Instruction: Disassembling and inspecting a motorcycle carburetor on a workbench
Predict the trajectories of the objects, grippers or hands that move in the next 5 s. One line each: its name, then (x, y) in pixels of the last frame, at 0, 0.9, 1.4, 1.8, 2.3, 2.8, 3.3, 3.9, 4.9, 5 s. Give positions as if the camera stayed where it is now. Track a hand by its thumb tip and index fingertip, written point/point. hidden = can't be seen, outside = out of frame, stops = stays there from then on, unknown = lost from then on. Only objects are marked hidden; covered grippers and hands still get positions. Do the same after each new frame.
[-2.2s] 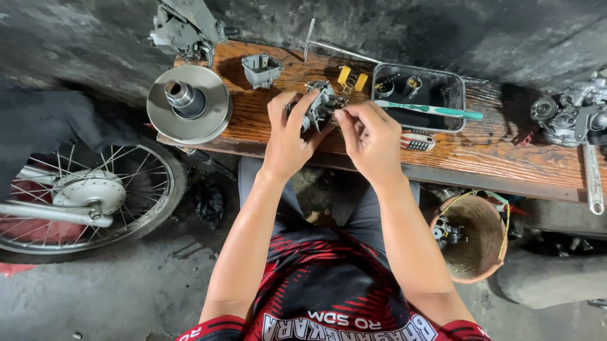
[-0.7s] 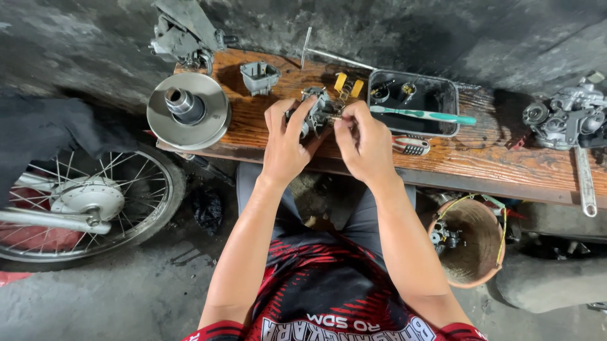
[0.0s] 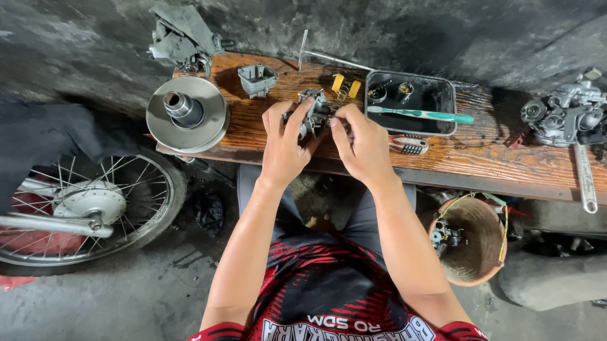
grey metal carburetor body: (313, 112) (210, 118) (213, 114) (318, 149) (344, 166) (352, 166) (345, 161) (351, 161) (330, 151) (328, 148)
grey rag: (187, 30) (187, 30) (181, 17) (337, 20) (364, 84) (369, 106) (388, 102) (367, 114) (363, 129) (361, 133)
left hand: (327, 127)/(312, 101) (240, 121)/(180, 117) (248, 119)/(186, 103) (337, 181)/(318, 123) (352, 206)/(350, 135) (360, 209)/(361, 136) (357, 198)/(358, 134) (356, 196)/(359, 138) (351, 164)/(337, 126) (349, 163)/(336, 126)
right hand: (332, 120)/(334, 124) (184, 36)/(161, 2) (189, 3)/outside (391, 24)/outside (384, 101)/(370, 74) (365, 114)/(359, 106) (404, 104)/(414, 83) (360, 126)/(360, 95) (358, 134)/(350, 119) (355, 134)/(347, 127)

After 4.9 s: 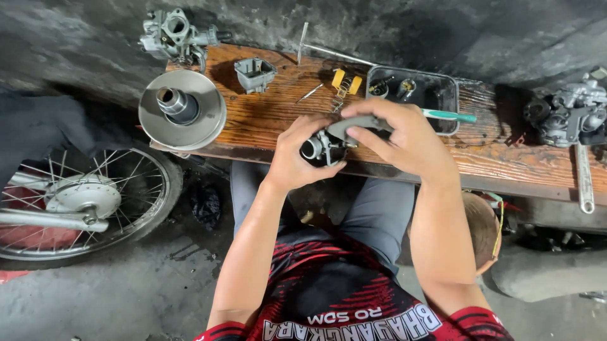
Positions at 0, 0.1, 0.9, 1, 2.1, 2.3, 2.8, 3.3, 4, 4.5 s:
grey metal carburetor body: (324, 148) (323, 145) (319, 143) (320, 142) (319, 139) (319, 141) (310, 125) (312, 128) stops
grey rag: (358, 125) (357, 129) (344, 115) (341, 114) (346, 109) (347, 110) (374, 126) (344, 145) (366, 130) (335, 150)
left hand: (346, 162)/(332, 123) (344, 160)/(330, 122) (343, 153)/(327, 118) (340, 150)/(326, 116) (333, 160)/(314, 122) (335, 161)/(318, 120) (338, 139)/(301, 111) (332, 136)/(313, 110) (335, 142)/(309, 108) (332, 134)/(308, 110)
right hand: (353, 131)/(345, 116) (350, 131)/(341, 124) (329, 125)/(347, 119) (330, 122)/(347, 117) (335, 133)/(332, 115) (344, 132)/(341, 117) (356, 126)/(358, 116) (331, 140)/(328, 133) (357, 127)/(357, 116) (322, 146)/(319, 134)

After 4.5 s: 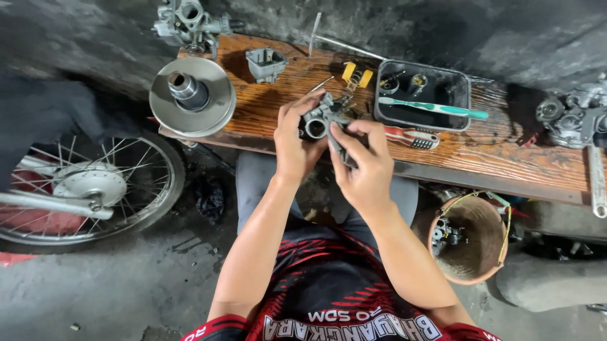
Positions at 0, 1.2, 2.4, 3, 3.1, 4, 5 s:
grey metal carburetor body: (323, 118) (258, 102) (260, 102) (272, 107) (275, 109) (305, 114) (306, 112)
grey rag: (342, 144) (299, 31) (206, 17) stops
left hand: (341, 127)/(317, 103) (280, 116)/(239, 96) (282, 109)/(244, 93) (302, 113)/(261, 100) (305, 115)/(264, 100) (327, 123)/(291, 92) (326, 125)/(295, 92)
right hand: (330, 138)/(328, 126) (309, 25)/(281, 5) (307, 53)/(300, 38) (365, 143)/(362, 140) (362, 139)/(359, 139) (355, 125)/(356, 117) (361, 96)/(358, 94)

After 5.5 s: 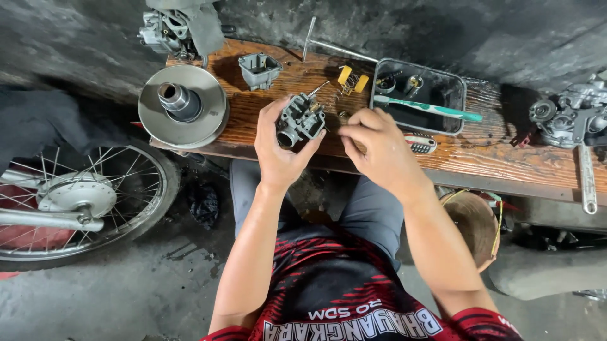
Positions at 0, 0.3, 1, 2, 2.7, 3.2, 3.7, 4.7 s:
grey metal carburetor body: (300, 121) (300, 120) (304, 123) (313, 128) (313, 131) stops
small slender brass jet: (342, 129) (340, 130) (334, 132) (330, 124) (329, 128) (332, 132) stops
left hand: (324, 130)/(287, 99) (323, 129)/(288, 97) (320, 131)/(297, 99) (328, 136)/(321, 109) (323, 139)/(324, 109) (322, 139)/(328, 111) (328, 149)/(319, 112) (331, 152)/(319, 116)
right hand: (343, 135)/(337, 136) (346, 140)/(342, 140) (343, 137)/(344, 131) (336, 125)/(331, 124) (336, 124)/(332, 123) (336, 129)/(336, 126) (338, 133)/(338, 129) (338, 131)/(340, 129)

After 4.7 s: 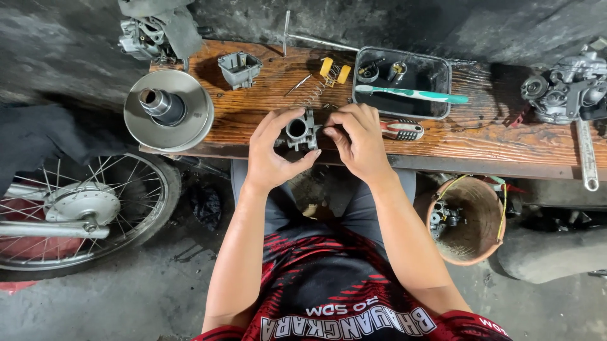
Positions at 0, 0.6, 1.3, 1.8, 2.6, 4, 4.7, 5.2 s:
grey metal carburetor body: (301, 130) (301, 129) (305, 131) (305, 129) (306, 131) (330, 113) (328, 116) (326, 116)
small slender brass jet: (320, 128) (321, 129) (325, 129) (327, 129) (330, 130) (350, 112) (348, 115) (347, 115)
left hand: (319, 148)/(303, 113) (319, 149)/(303, 113) (322, 150)/(307, 114) (324, 149)/(308, 112) (323, 149)/(306, 114) (346, 135)/(335, 95) stops
right hand: (324, 127)/(326, 124) (326, 129)/(327, 127) (328, 126)/(331, 127) (332, 129)/(333, 129) (332, 132)/(336, 123) (358, 113)/(355, 112) (356, 111)/(354, 114) (355, 117)/(353, 118)

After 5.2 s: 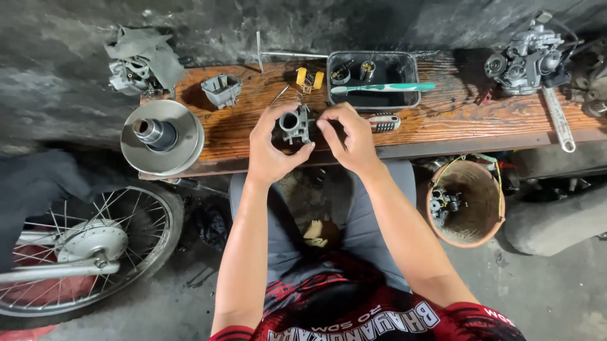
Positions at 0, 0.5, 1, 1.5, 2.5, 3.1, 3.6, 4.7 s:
grey metal carburetor body: (294, 124) (292, 120) (293, 121) (289, 122) (290, 123) (290, 122) (290, 122) (256, 112)
left hand: (314, 142)/(296, 107) (311, 137)/(293, 104) (311, 139)/(294, 105) (308, 138)/(291, 105) (309, 139)/(293, 106) (307, 140)/(291, 106) (309, 140)/(291, 108) (275, 124)/(239, 114)
right hand: (321, 121)/(320, 122) (320, 121)/(318, 117) (318, 119)/(317, 120) (316, 124)/(315, 119) (317, 122)/(316, 123) (315, 123)/(314, 120) (317, 123)/(315, 121) (365, 118)/(359, 146)

